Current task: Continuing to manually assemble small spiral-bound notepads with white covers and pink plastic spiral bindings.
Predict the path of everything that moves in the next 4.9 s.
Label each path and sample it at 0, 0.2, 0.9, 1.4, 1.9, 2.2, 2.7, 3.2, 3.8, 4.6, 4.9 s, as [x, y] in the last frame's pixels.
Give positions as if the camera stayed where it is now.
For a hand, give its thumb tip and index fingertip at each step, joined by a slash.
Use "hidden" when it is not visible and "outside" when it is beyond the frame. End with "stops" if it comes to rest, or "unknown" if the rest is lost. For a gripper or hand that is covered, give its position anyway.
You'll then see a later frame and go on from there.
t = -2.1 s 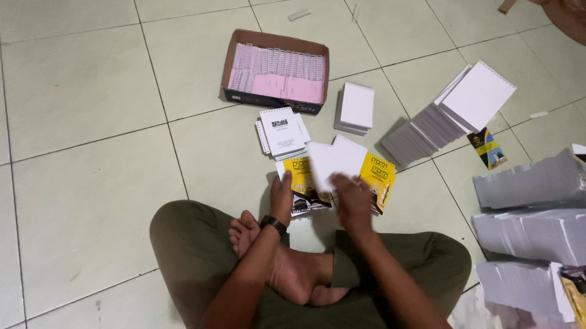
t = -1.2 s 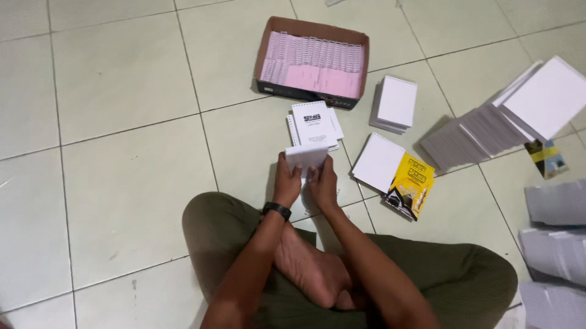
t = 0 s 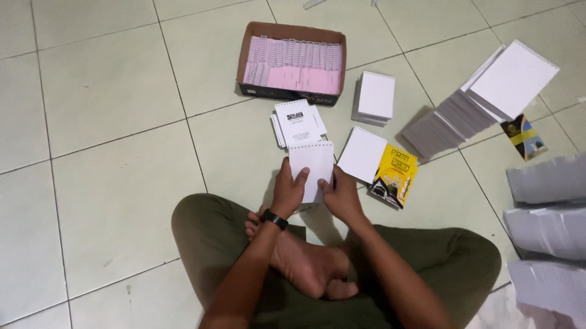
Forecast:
white notepad with punched pages: [311, 171] [304, 172] [279, 167] [297, 173] [319, 192] [320, 194] [318, 197] [318, 202] [320, 204] [325, 211] [326, 212]
white spiral binding coil: hidden [321, 205] [333, 202] [336, 199] [361, 190] [362, 180] [340, 182] [331, 171] [332, 174] [338, 178] [339, 178]
left hand: [307, 168]/[297, 158] [302, 169]/[285, 160] [276, 163]/[252, 163] [296, 167]/[274, 161] [316, 185]/[314, 177] [318, 187]/[316, 180] [316, 190]/[315, 185] [320, 191]/[319, 186] [321, 196]/[323, 188] [332, 204]/[331, 184] [333, 203]/[327, 179]
right hand: [319, 178]/[324, 165] [341, 185]/[345, 176] [335, 205]/[333, 193] [348, 201]/[346, 188] [366, 193]/[364, 181] [371, 177]/[358, 173] [354, 176]/[342, 170] [332, 176]/[326, 162] [334, 180]/[332, 167] [328, 181]/[332, 175] [327, 181]/[330, 178]

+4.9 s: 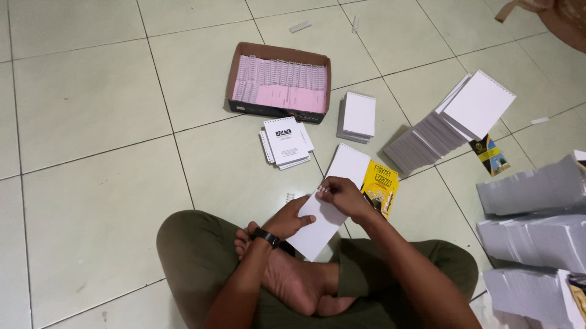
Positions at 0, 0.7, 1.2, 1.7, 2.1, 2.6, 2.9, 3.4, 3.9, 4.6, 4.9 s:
white spiral binding coil: [328, 193] [326, 193] [327, 193] [327, 194] [330, 198] [332, 200] [332, 199] [332, 198] [333, 201] stops
left hand: [323, 217]/[317, 194] [325, 218]/[318, 195] [325, 217]/[317, 195] [325, 216]/[316, 194] [327, 218]/[319, 196] [322, 219]/[318, 200] [321, 217]/[316, 197] [324, 215]/[316, 196] [321, 219]/[317, 201] stops
right hand: [317, 195]/[319, 192] [321, 190]/[322, 192] [323, 194]/[327, 193] [324, 192]/[328, 195] [327, 201]/[333, 200] [333, 201]/[339, 204] [334, 203]/[339, 205] [334, 207]/[340, 206] [341, 204]/[344, 211] [341, 210]/[346, 211] [335, 206]/[338, 210]

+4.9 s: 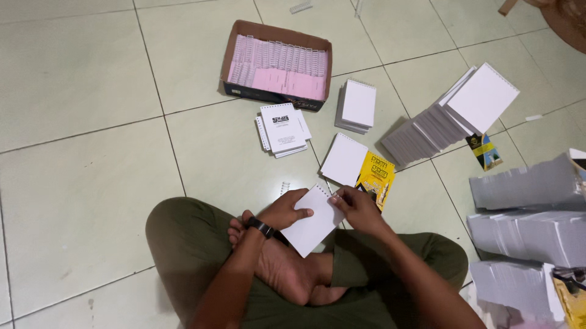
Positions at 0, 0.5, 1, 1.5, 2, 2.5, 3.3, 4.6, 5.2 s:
white notepad with punched pages: [311, 221] [310, 219] [312, 219] [313, 219] [313, 221] [316, 219] [316, 219] [315, 211] [307, 179]
white spiral binding coil: [330, 196] [327, 190] [329, 187] [331, 192] [333, 198] [335, 197] [333, 195] [329, 186] [310, 163]
left hand: [319, 213]/[316, 193] [320, 209]/[311, 186] [319, 212]/[312, 190] [320, 212]/[313, 189] [320, 212]/[313, 190] [319, 212]/[322, 199] [317, 212]/[318, 200] [317, 205]/[316, 195] [299, 176]/[299, 171]
right hand: [332, 198]/[335, 201] [324, 191]/[328, 192] [320, 191]/[320, 188] [320, 197]/[323, 192] [327, 205]/[332, 198] [335, 207]/[339, 201] [325, 201]/[330, 196] [339, 194]/[341, 195] [313, 190]/[315, 176]

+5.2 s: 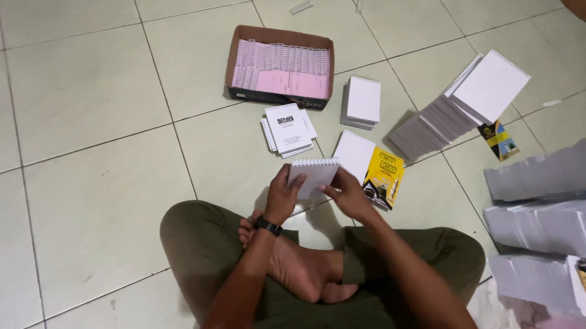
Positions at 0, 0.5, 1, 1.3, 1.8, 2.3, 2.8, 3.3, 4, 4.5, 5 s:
white notepad with punched pages: [312, 177] [297, 164] [322, 140] [372, 89] [364, 95] stops
white spiral binding coil: [315, 162] [297, 158] [317, 116] [376, 65] [369, 76] stops
punched paper pad with black logo page: [288, 127] [288, 127] [288, 127] [288, 127] [288, 127] [286, 127] [299, 165] [308, 166] [325, 179] [297, 177] [297, 179]
yellow printed notepad cover: [383, 177] [383, 177] [383, 177] [383, 177] [383, 177] [383, 177] [383, 177] [383, 177] [382, 176] [378, 178] [339, 175]
left hand: [304, 175]/[303, 170] [288, 169]/[284, 152] [297, 162]/[280, 152] [297, 164]/[288, 156] [297, 151]/[280, 142] [281, 136]/[262, 129] [290, 167]/[286, 156] [297, 171]/[292, 161] [307, 189]/[315, 179] [293, 172]/[289, 164] [295, 172]/[290, 164]
right hand: [319, 188]/[320, 174] [307, 171]/[304, 166] [340, 151]/[348, 139] [379, 101]/[388, 97] [323, 125]/[324, 115] [299, 136]/[302, 127] [312, 172]/[310, 165] [312, 178]/[313, 171] [382, 202]/[374, 190] [377, 196]/[383, 200] [361, 182]/[354, 172]

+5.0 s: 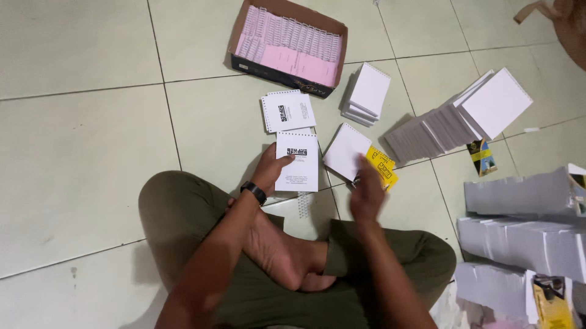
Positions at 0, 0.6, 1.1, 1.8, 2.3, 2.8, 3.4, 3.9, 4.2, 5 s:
punched paper pad with black logo page: [297, 163] [290, 157] [291, 158] [290, 160] [271, 149] [276, 148] [294, 148] [297, 140] [298, 137] [292, 140]
yellow printed notepad cover: [338, 165] [287, 152] [288, 154] [288, 156] hidden hidden hidden hidden hidden hidden
blank white punched cover sheet: [347, 152] [347, 152] [346, 149] [314, 144] [271, 147] [274, 149] [292, 150] [294, 143] [295, 140] [290, 142]
blank white punched cover sheet: hidden hidden hidden hidden [312, 163] [339, 151] stops
left hand: [296, 155]/[292, 146] [286, 149]/[280, 138] [288, 150]/[282, 140] [276, 135]/[275, 139] [267, 136]/[243, 132] [270, 140]/[256, 130] [287, 149]/[279, 137] [288, 144]/[276, 130] [291, 143]/[277, 129] [283, 140]/[272, 129]
right hand: [362, 175]/[357, 164] [340, 176]/[339, 155] [344, 174]/[336, 161] [330, 168]/[321, 159] [318, 178]/[330, 151] [355, 154]/[375, 147] [306, 157]/[307, 152] [305, 152]/[333, 132] [305, 151]/[312, 126] [304, 145]/[304, 140]

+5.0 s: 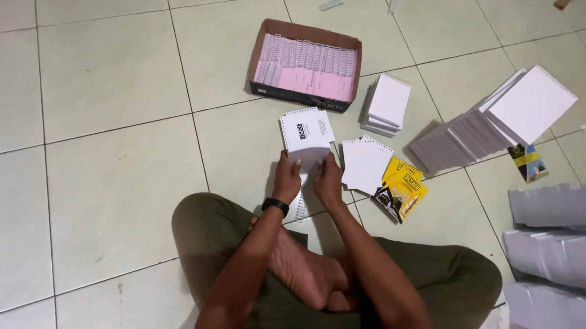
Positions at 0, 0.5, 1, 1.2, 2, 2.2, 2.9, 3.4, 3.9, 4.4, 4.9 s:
punched paper pad with black logo page: [309, 158] [326, 178] [296, 167] [281, 162] [287, 163] [288, 164] [289, 164] [289, 165] [289, 164] [289, 164] [283, 161]
blank white punched cover sheet: [309, 159] [326, 178] [296, 167] [281, 162] [287, 163] [288, 164] [289, 164] [289, 165] [289, 164] [289, 164] [283, 161]
white spiral binding coil: hidden hidden [339, 206] [356, 210] [330, 212] [330, 214] [332, 208] [334, 208] [335, 208] [333, 209] [360, 209]
left hand: [299, 159]/[289, 148] [320, 172]/[314, 163] [291, 163]/[274, 155] [275, 159]/[253, 156] [280, 161]/[261, 156] [283, 161]/[263, 155] [283, 160]/[263, 156] [284, 162]/[264, 157] [285, 161]/[265, 156] [284, 162]/[265, 156] [277, 160]/[260, 155]
right hand: [321, 162]/[321, 156] [337, 177]/[343, 162] [339, 212]/[344, 203] [351, 208]/[357, 197] [340, 219]/[339, 209] [340, 220]/[340, 212] [344, 212]/[345, 210] [348, 227]/[345, 200] [346, 211]/[343, 206] [340, 225]/[340, 211] [360, 220]/[367, 209]

